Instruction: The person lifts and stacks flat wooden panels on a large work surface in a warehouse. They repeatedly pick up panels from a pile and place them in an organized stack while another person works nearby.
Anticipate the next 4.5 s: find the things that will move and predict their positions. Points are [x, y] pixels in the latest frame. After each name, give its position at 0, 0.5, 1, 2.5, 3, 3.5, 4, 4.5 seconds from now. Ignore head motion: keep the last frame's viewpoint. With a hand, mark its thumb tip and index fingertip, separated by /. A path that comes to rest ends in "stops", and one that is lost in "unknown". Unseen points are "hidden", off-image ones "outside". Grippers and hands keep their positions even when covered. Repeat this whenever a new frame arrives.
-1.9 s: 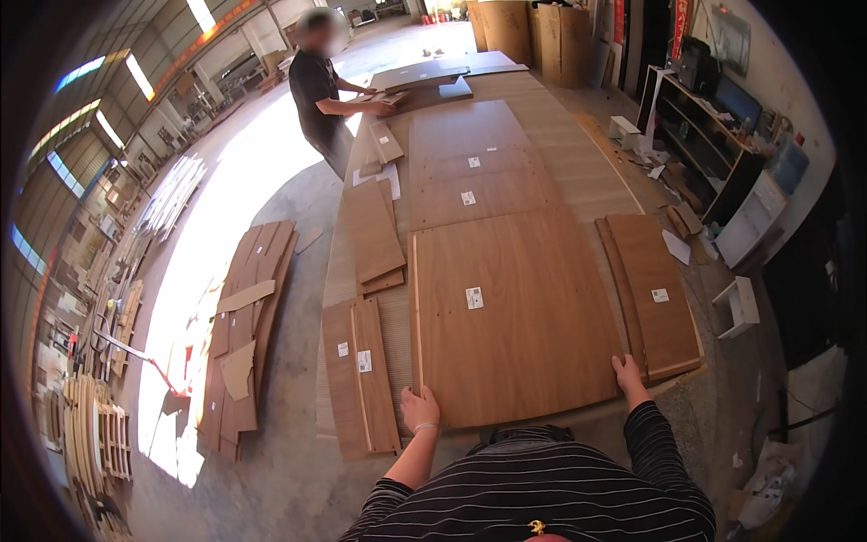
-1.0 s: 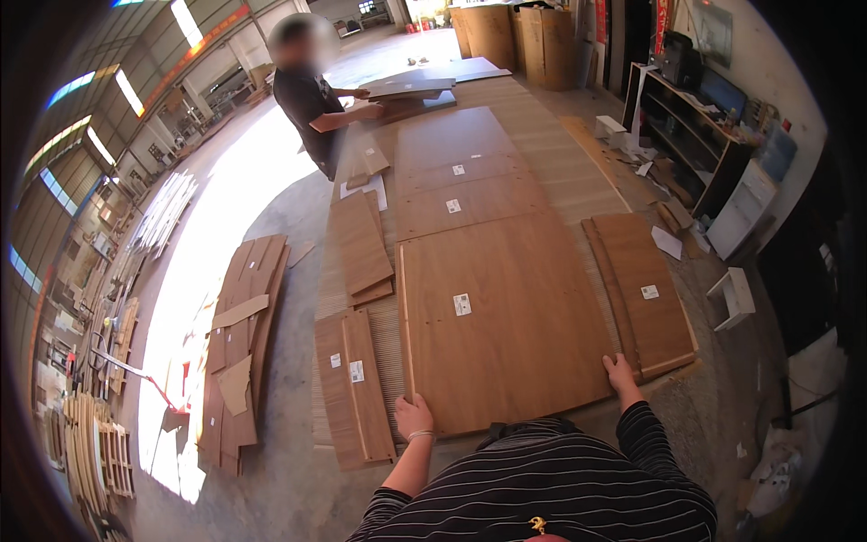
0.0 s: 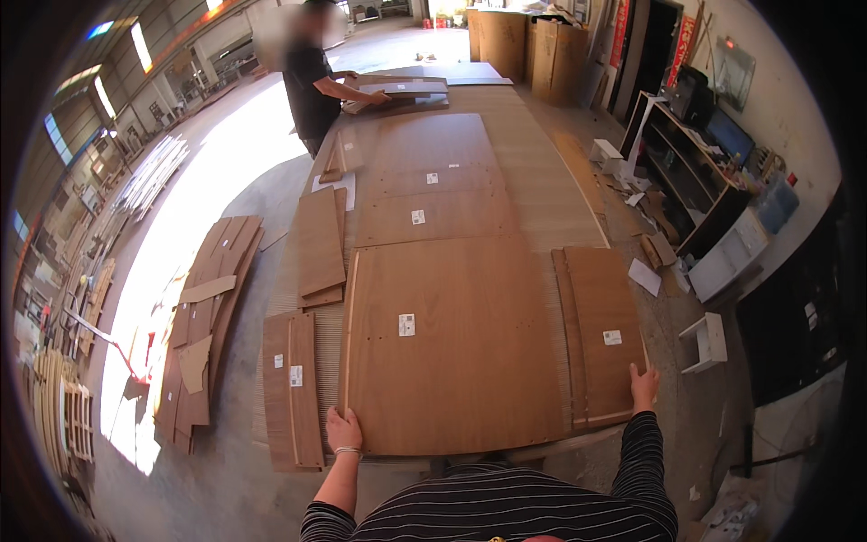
short wooden panel with edge strip and label: [606, 329] [605, 316] [498, 195] [426, 164] stops
short wooden panel with edge strip and label: [566, 332] [566, 332] [566, 332] [589, 307] [581, 280] [532, 201] [446, 165] [424, 136]
left hand: [349, 412]/[333, 408] [479, 311]/[462, 296] [511, 273]/[493, 262] [566, 296]/[556, 290] [588, 315]/[577, 301] [483, 275]/[476, 265] [471, 278]/[465, 268] [474, 268]/[465, 261]
right hand: [633, 366]/[648, 369] [642, 342]/[638, 352] [533, 180]/[541, 187] [634, 362]/[646, 349] [629, 350]/[628, 349] [579, 202]/[572, 211] [468, 157]/[470, 162] [496, 235]/[493, 237]

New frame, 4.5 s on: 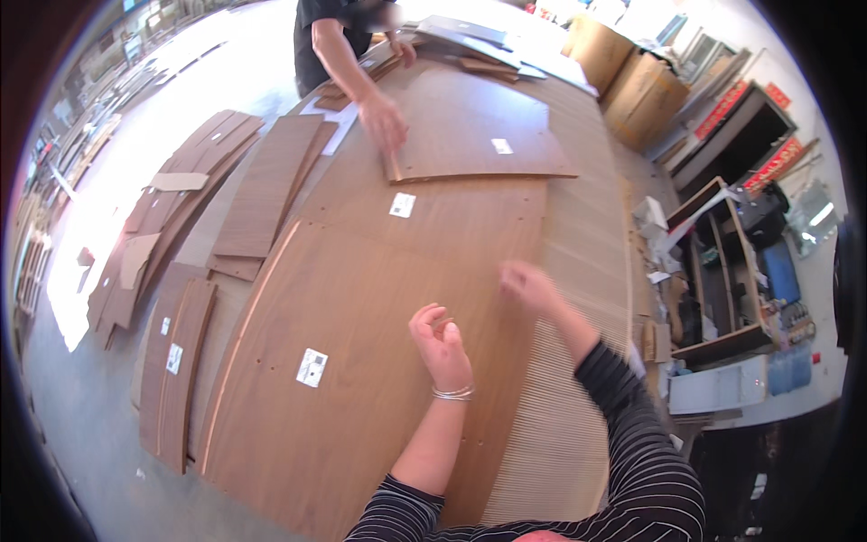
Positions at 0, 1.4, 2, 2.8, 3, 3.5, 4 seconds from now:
left hand: [448, 326]/[440, 310] [221, 423]/[219, 425] stops
right hand: [502, 279]/[497, 276] [410, 510]/[420, 493] [437, 501]/[464, 487] [439, 505]/[473, 491] stops

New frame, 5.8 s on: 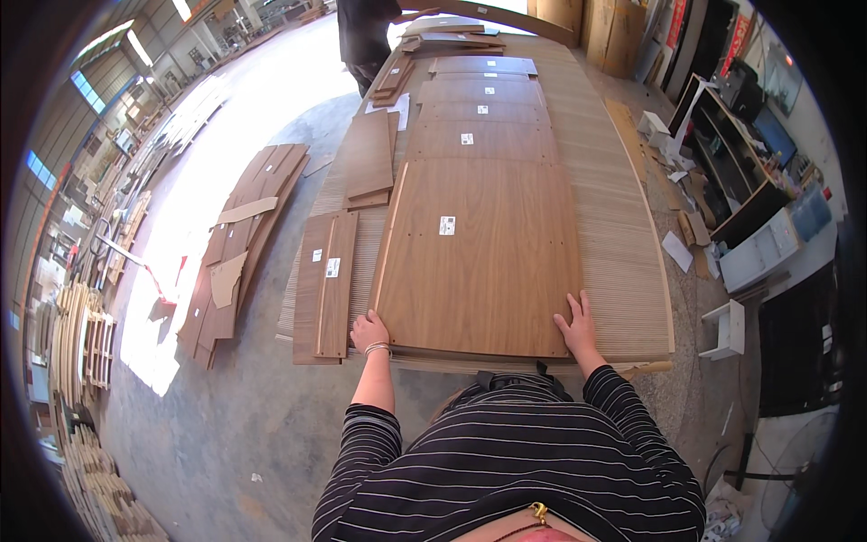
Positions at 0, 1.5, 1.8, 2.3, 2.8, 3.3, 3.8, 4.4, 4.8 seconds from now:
long wooden plank: [485, 14] [485, 14] [485, 14] [546, 177] [561, 178] [566, 187] [564, 182] stops
left hand: [371, 312]/[364, 320] [370, 313]/[355, 316] [389, 304]/[367, 299] [531, 305]/[516, 280] [546, 321]/[540, 297] [553, 336]/[549, 308] [552, 336]/[548, 309] [552, 329]/[547, 301] [537, 332]/[532, 303]
right hand: [558, 317]/[571, 296] [576, 309]/[588, 297] [585, 307]/[594, 299] [573, 318]/[587, 310] [570, 323]/[579, 306] [581, 333]/[588, 317] [578, 335]/[587, 319] [580, 306]/[582, 295] [567, 275]/[574, 266]

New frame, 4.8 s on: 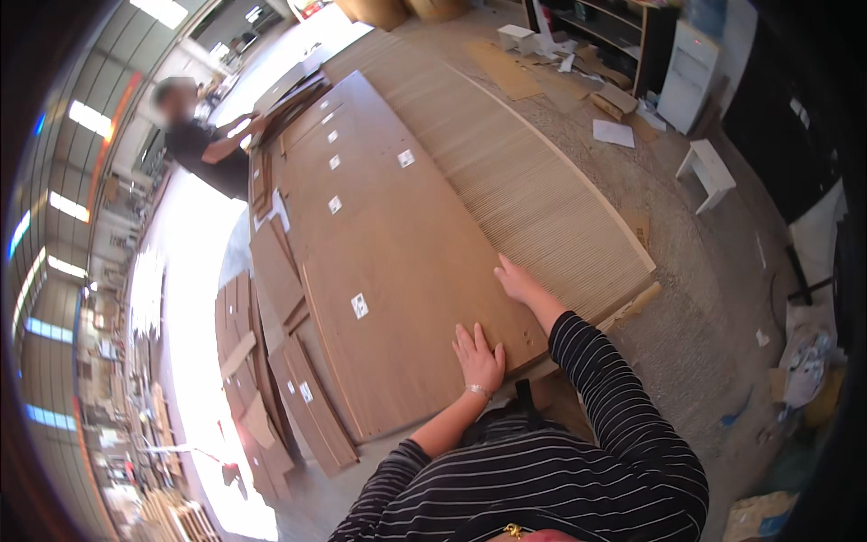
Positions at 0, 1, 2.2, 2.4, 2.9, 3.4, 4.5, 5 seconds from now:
short flat wooden panel with label: [297, 408] [297, 408] [297, 408] [297, 408] [306, 409] [279, 431] [335, 372] [318, 362]
left hand: [498, 347]/[475, 326] [493, 358]/[471, 335] [462, 353]/[433, 336] [349, 430]/[328, 444] [333, 453]/[343, 461] [280, 474]/[286, 483] [368, 421]/[369, 430] [299, 327]/[287, 330]
right hand: [497, 270]/[501, 254] [482, 263]/[486, 248] [504, 246]/[513, 236] [524, 254]/[530, 242] [365, 422]/[368, 412] [336, 438]/[339, 417] [390, 386]/[400, 361] [391, 387]/[393, 358]

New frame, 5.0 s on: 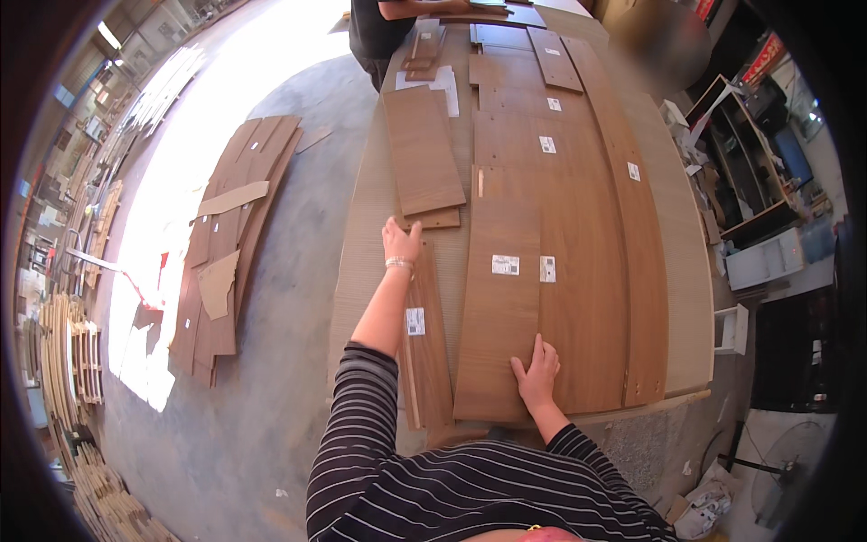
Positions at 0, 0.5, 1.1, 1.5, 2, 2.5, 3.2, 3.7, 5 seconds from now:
short flat wooden panel with label: [499, 304] [483, 331] stops
narrow wooden board with pale strip: [423, 336] [423, 336] [423, 336] [423, 336] [423, 336] [423, 336] [423, 336] [415, 315] [609, 313]
plain short wooden panel: [423, 149] [419, 149] [409, 157] [405, 151] [438, 241] [487, 274] [576, 296] [529, 308] [507, 297]
short wooden panel with drilled holes and label: [439, 215] [439, 215] [448, 156] [445, 148] [570, 303] [565, 307] [573, 311] [579, 315] [579, 315]
left hand: [421, 226]/[394, 217] [418, 194]/[387, 196] [393, 203]/[387, 212] [378, 179]/[376, 186] [407, 308]/[406, 303] [451, 342]/[444, 334] [501, 363]/[493, 357] [429, 346]/[393, 321] [455, 311]/[449, 306]
right hand: [516, 361]/[541, 336] [506, 336]/[530, 310] [431, 207]/[459, 199] [449, 177]/[457, 190] [592, 374]/[593, 369] [583, 377]/[596, 369] [587, 355]/[599, 335] [541, 346]/[558, 328] [609, 350]/[623, 338]

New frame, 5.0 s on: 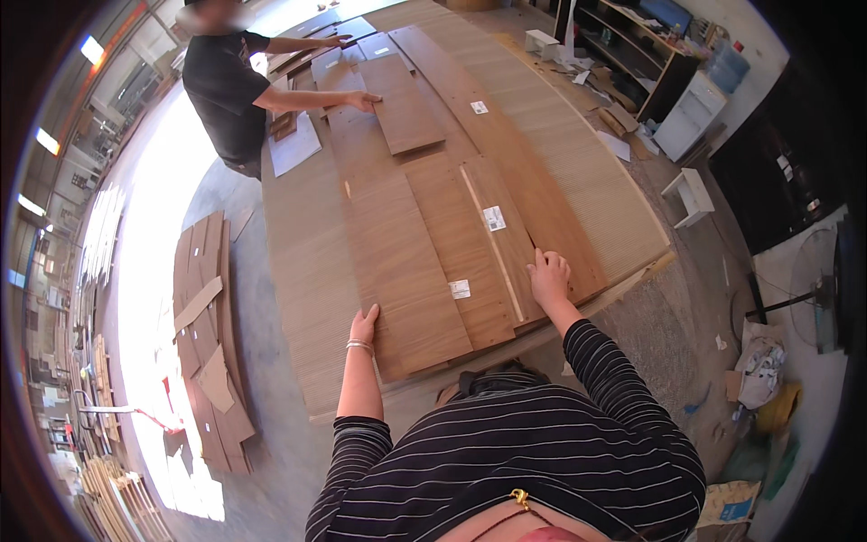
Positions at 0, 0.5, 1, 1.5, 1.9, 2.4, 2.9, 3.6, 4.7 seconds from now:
left hand: [376, 304]/[375, 303] [380, 304]/[377, 302] [383, 299]/[381, 299] [388, 331]/[385, 331] [392, 329]/[383, 328] [385, 315]/[373, 319] [384, 317]/[374, 323] stops
right hand: [530, 268]/[539, 251] [571, 247]/[588, 235] [578, 248]/[582, 243] [594, 256]/[594, 260] [593, 253]/[595, 258] [561, 289]/[577, 264] [500, 348]/[494, 322] [502, 344]/[496, 323] [493, 343]/[485, 351]

